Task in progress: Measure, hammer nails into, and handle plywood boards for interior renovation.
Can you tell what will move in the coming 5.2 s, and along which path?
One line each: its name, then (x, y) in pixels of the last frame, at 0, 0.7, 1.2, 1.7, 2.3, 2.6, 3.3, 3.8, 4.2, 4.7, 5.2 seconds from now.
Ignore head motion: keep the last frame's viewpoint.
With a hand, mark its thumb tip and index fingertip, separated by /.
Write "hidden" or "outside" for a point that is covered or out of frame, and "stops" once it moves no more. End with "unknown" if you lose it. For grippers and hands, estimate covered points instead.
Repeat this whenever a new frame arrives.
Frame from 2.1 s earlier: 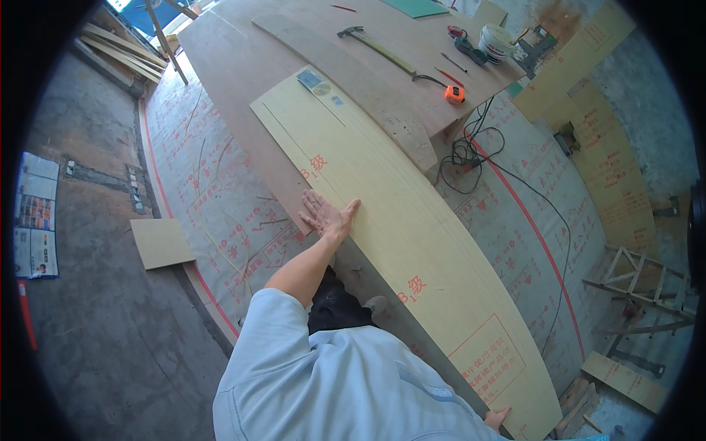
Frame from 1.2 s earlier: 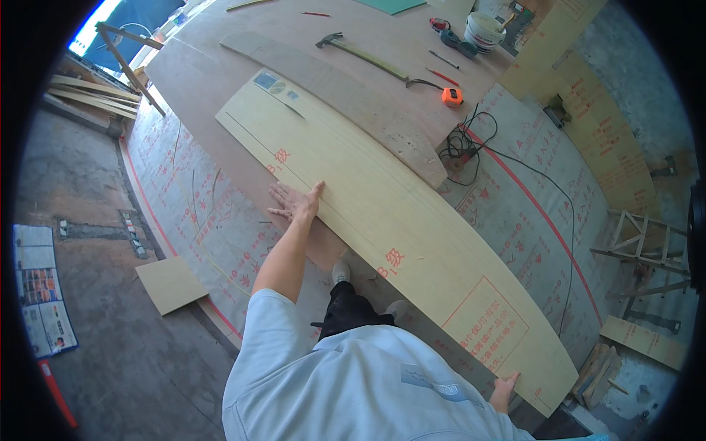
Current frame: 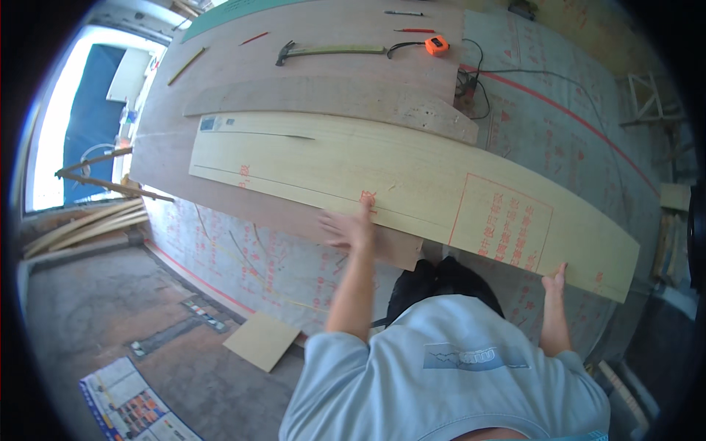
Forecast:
long pale plywood board with red printing: (392, 176) (391, 186) (397, 196) (403, 195) (437, 201) (456, 208) (478, 217) (449, 216) (474, 218) (506, 241) (511, 237)
right hand: (565, 260)/(557, 255) (536, 255)/(526, 247) (543, 265)/(531, 262) (603, 273)/(597, 274) (598, 275)/(596, 274) (591, 275)/(589, 274) (584, 275)/(581, 270) (566, 268)/(564, 262) (568, 263)/(569, 251) (582, 228)/(575, 221) (584, 229)/(572, 219)

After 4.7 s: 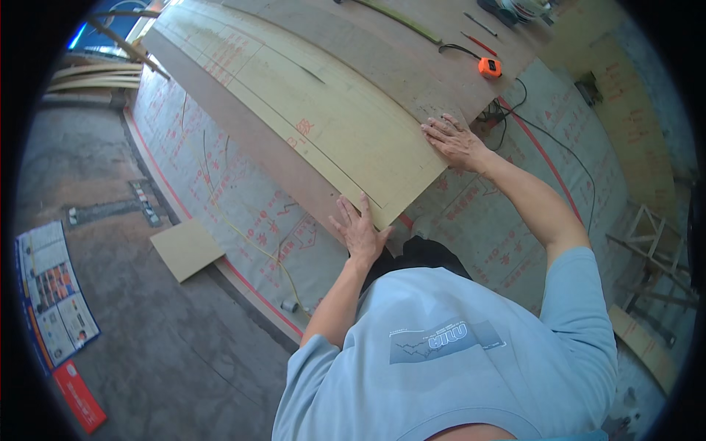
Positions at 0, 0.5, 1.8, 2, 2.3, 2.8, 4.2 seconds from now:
long pale plywood board with red printing: (254, 68) (264, 69) (312, 101) (316, 99) (314, 94) (317, 100) (315, 101)

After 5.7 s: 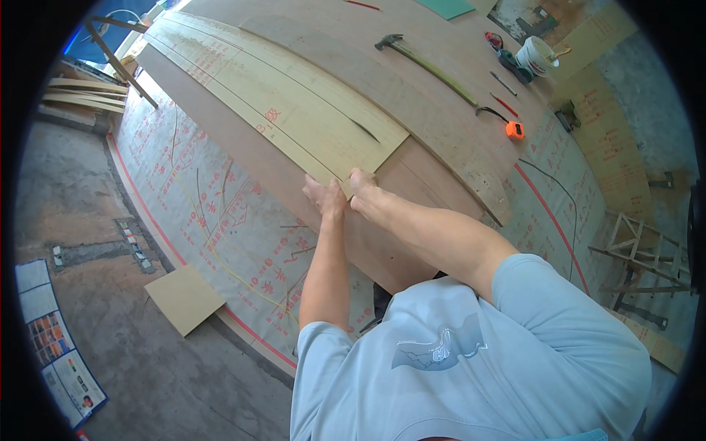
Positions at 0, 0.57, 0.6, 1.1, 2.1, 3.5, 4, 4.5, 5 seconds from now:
long pale plywood board with red printing: (245, 77) (247, 74) (247, 72) (246, 72) (247, 77) (245, 71) (238, 42) (253, 45) (445, 109)
left hand: (340, 179)/(306, 173) (339, 177)/(304, 173) (339, 177)/(305, 173) (339, 180)/(308, 177) (281, 146)/(244, 140) (279, 130)/(265, 112) (197, 79)/(214, 77) (249, 86)/(277, 79) (277, 101)/(317, 84)
right hand: (351, 172)/(353, 176) (357, 172)/(355, 176) (358, 171)/(356, 176) (355, 174)/(356, 176) (344, 191)/(362, 190) (372, 189)/(376, 193) (363, 169)/(362, 167) (576, 350)/(576, 324) (637, 395)/(637, 376)

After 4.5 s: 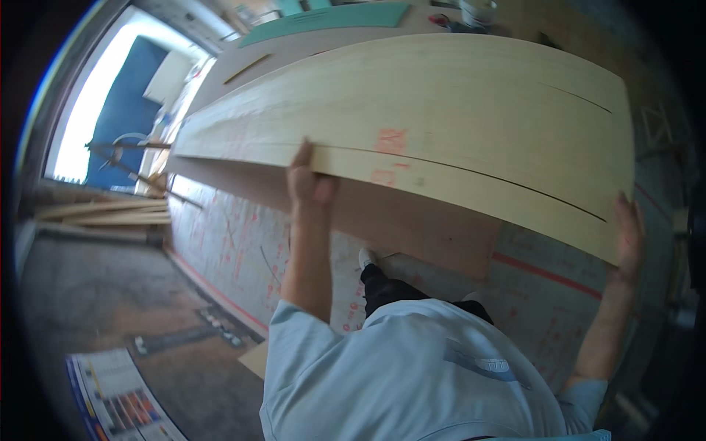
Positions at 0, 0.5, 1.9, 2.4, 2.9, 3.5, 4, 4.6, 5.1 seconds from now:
long pale plywood board with red printing: (303, 110) (429, 93) (559, 201) (554, 194) (544, 127) (536, 129) (531, 135) stops
left hand: (301, 144)/(317, 133) (330, 143)/(347, 123) (524, 255)/(504, 251) (519, 267)/(502, 269) (543, 163)/(531, 172) (543, 131)/(539, 142) (545, 126)/(539, 135) (538, 127)/(530, 137) (538, 126)/(536, 134)

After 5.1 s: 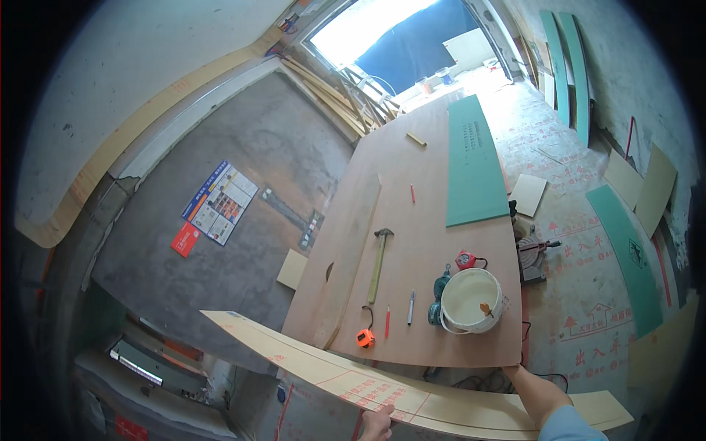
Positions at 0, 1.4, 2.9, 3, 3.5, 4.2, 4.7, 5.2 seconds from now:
long pale plywood board with red printing: (375, 391) (384, 384) (574, 318) (569, 317) (567, 299) (561, 329) (560, 344) (571, 330)
left hand: (392, 405)/(392, 405) (321, 375)/(319, 376) outside outside (546, 440)/outside (560, 435)/(558, 440) (561, 402)/(561, 407) (572, 356)/(572, 362)
right hand: (491, 346)/(493, 337) (501, 419)/(501, 412) (600, 196)/(599, 200) (590, 194)/(589, 199) (561, 184)/(563, 188) (544, 218)/(544, 219) (543, 204)/(543, 209) (580, 228)/(569, 230)

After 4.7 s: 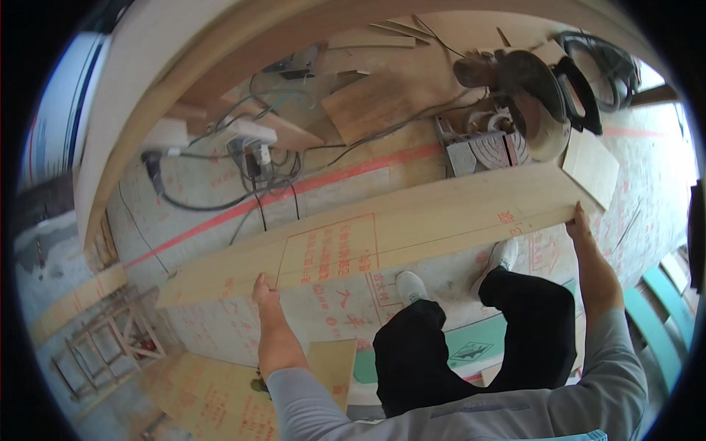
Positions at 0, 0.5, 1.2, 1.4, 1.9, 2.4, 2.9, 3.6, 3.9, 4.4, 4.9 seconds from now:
long pale plywood board with red printing: (342, 243) (334, 274) (277, 253) (270, 243) (246, 243) (257, 249) (194, 248) (159, 174) (163, 154) (165, 149) (164, 145)
left hand: (271, 266)/(271, 267) (312, 275)/(310, 273) (323, 269)/(325, 270) (301, 260)/(304, 260) (249, 251)/(254, 248) (272, 255)/(277, 251) (196, 256)/(205, 251) (149, 193)/(161, 187) (151, 172)/(163, 168) (147, 167)/(158, 163) (146, 162)/(157, 162)
right hand: (589, 201)/(581, 199) (521, 323)/(527, 295) (345, 290)/(328, 269) (313, 284)/(302, 257) (283, 266)/(279, 250) (281, 273)/(279, 264) (210, 275)/(208, 262) (197, 139)/(205, 149) (226, 135)/(232, 144) (280, 72)/(291, 82) (212, 138)/(222, 142)

